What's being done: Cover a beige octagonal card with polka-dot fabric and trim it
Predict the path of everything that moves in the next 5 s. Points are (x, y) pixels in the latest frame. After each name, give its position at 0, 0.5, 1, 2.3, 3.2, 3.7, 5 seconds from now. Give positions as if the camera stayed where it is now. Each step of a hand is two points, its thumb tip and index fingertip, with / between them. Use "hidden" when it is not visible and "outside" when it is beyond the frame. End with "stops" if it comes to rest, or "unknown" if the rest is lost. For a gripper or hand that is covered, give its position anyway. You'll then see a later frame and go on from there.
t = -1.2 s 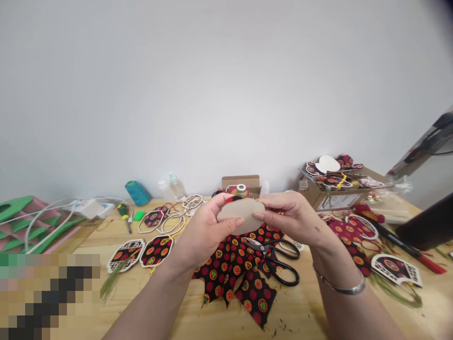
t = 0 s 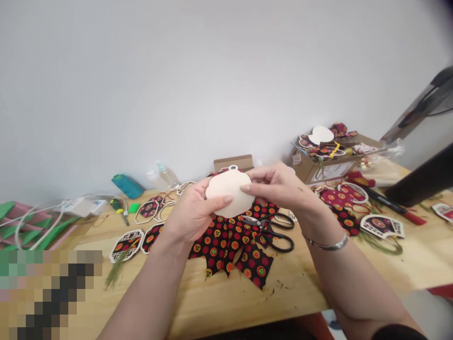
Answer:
left hand: (237, 197)/(236, 175) (234, 192)/(235, 167) (237, 193)/(237, 169) (238, 194)/(239, 170) (223, 178)/(233, 172) (236, 194)/(233, 172) (232, 189)/(230, 171)
right hand: (241, 188)/(243, 197) (239, 186)/(247, 192) (240, 186)/(245, 193) (241, 186)/(237, 189) (241, 181)/(240, 189) (239, 184)/(239, 193) (239, 181)/(235, 177)

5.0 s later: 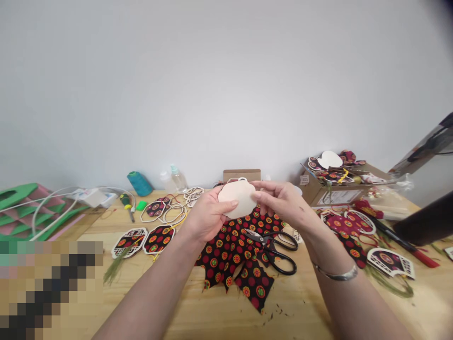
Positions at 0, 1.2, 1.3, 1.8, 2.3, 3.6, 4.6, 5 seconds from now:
beige octagonal card: (237, 199) (211, 256) (218, 255) (236, 260) (239, 260) (240, 258) (233, 258) (236, 257)
black-handled scissors: (272, 246) (270, 247) (268, 246) (253, 235) (253, 235) (253, 235) (268, 244) (302, 252)
left hand: (246, 201)/(244, 183) (210, 260)/(212, 244) (217, 261)/(218, 246) (239, 269)/(240, 253) (238, 266)/(242, 249) (242, 262)/(248, 245) (234, 261)/(236, 244) (238, 261)/(241, 245)
right hand: (252, 194)/(246, 190) (285, 258)/(276, 247) (270, 252)/(265, 244) (245, 270)/(243, 261) (251, 256)/(248, 258) (251, 249)/(251, 254) (287, 256)/(275, 243) (291, 263)/(298, 255)

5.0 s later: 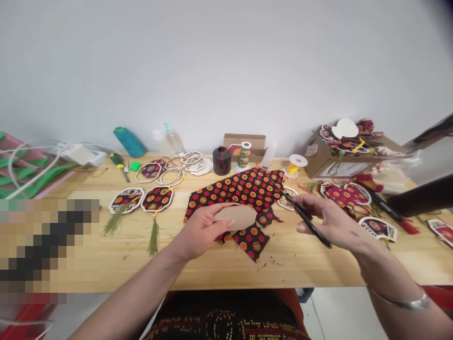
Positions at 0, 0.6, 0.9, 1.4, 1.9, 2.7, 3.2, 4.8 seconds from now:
beige octagonal card: (236, 217) (249, 231) (249, 232) (245, 226) (238, 209) (275, 236) (271, 239) (271, 239)
black-handled scissors: (303, 215) (288, 231) (286, 230) (300, 213) (306, 211) stops
octagonal polka-dot fabric piece: hidden hidden hidden hidden hidden (223, 208) (225, 209) (199, 218)
left hand: (238, 221)/(241, 207) (249, 234)/(258, 224) (249, 236)/(260, 226) (249, 230)/(254, 216) (241, 210)/(239, 187) (207, 191)/(224, 186) (203, 189)/(226, 187) (204, 196)/(212, 206)
right hand: (290, 225)/(297, 218) (283, 254)/(283, 241) (283, 251)/(290, 241) (283, 218)/(294, 225) (309, 216)/(310, 215) (277, 222)/(285, 232) (277, 217)/(276, 221) unknown

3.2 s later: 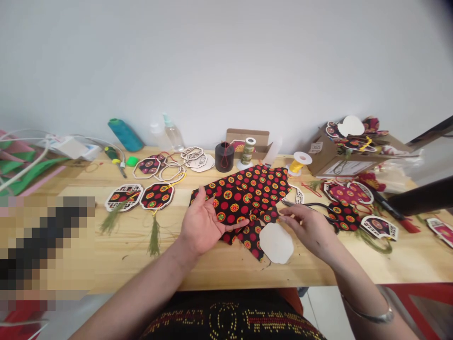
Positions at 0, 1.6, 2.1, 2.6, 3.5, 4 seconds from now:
large polka-dot fabric sheet: (255, 194) hidden (364, 129) stops
octagonal polka-dot fabric piece: (229, 207) (204, 217) (208, 218) (233, 224) (232, 214) (235, 215)
small polka-dot fabric scrap: (277, 216) (277, 216) (261, 198) (379, 93) hidden hidden
left hand: (206, 186)/(231, 184) (209, 193)/(217, 204) (215, 196)/(220, 205) (241, 214)/(241, 215) (236, 211)/(235, 204) (236, 209)/(238, 206)

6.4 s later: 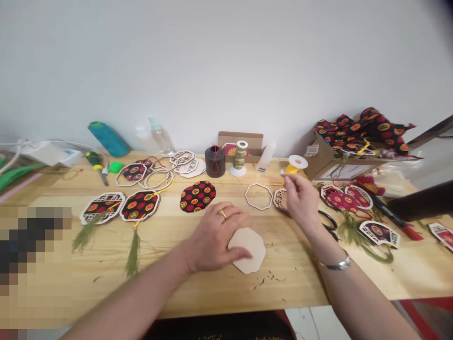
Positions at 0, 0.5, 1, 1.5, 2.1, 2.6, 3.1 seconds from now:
beige octagonal card: (246, 250) (246, 246) (232, 209) (242, 216) (240, 226) stops
left hand: (251, 256)/(249, 216) (242, 264)/(255, 217) (235, 220)/(232, 189) (237, 220)/(234, 193) (250, 243)/(235, 209) (236, 241)/(236, 204) (246, 245)/(239, 204)
right hand: (287, 177)/(280, 176) (283, 180)/(277, 173) (254, 194)/(250, 195) (251, 208)/(251, 215) (258, 194)/(267, 209) (258, 165)/(273, 151) (261, 156)/(263, 156)

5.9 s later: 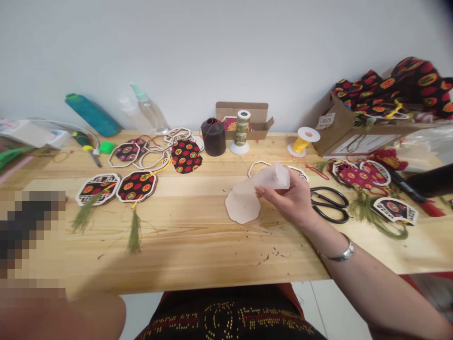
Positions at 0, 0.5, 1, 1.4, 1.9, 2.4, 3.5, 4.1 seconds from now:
translucent white glue bottle: (272, 178) (270, 179) (268, 180) (265, 179) (259, 181) (259, 182) (270, 171) (272, 173)
right hand: (256, 187)/(267, 183) (255, 188)/(266, 184) (253, 189)/(264, 185) (251, 189)/(262, 186) (247, 189)/(260, 189) (246, 190)/(261, 189) (260, 176)/(270, 173) (261, 180)/(269, 177)

